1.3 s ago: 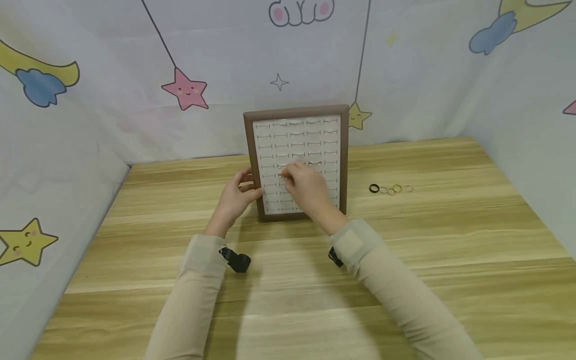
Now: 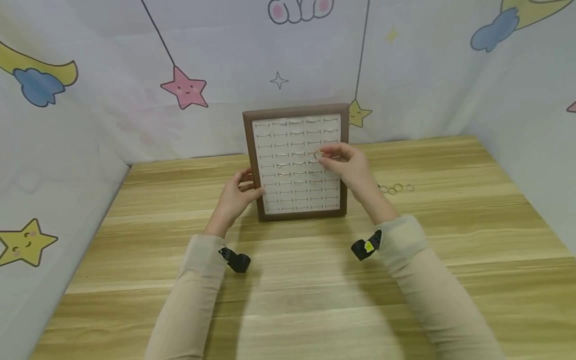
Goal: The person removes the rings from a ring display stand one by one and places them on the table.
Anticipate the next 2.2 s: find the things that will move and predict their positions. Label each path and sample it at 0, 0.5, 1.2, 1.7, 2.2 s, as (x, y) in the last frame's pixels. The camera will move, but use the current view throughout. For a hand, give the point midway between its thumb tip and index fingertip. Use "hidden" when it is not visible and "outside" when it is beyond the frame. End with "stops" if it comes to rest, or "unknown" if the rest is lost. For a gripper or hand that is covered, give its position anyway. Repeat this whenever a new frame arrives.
thin gold ring: (319, 156) (371, 153) (411, 176) (422, 185) (424, 188)
right hand: (315, 157) (365, 154) (404, 175) (416, 185) (418, 186)

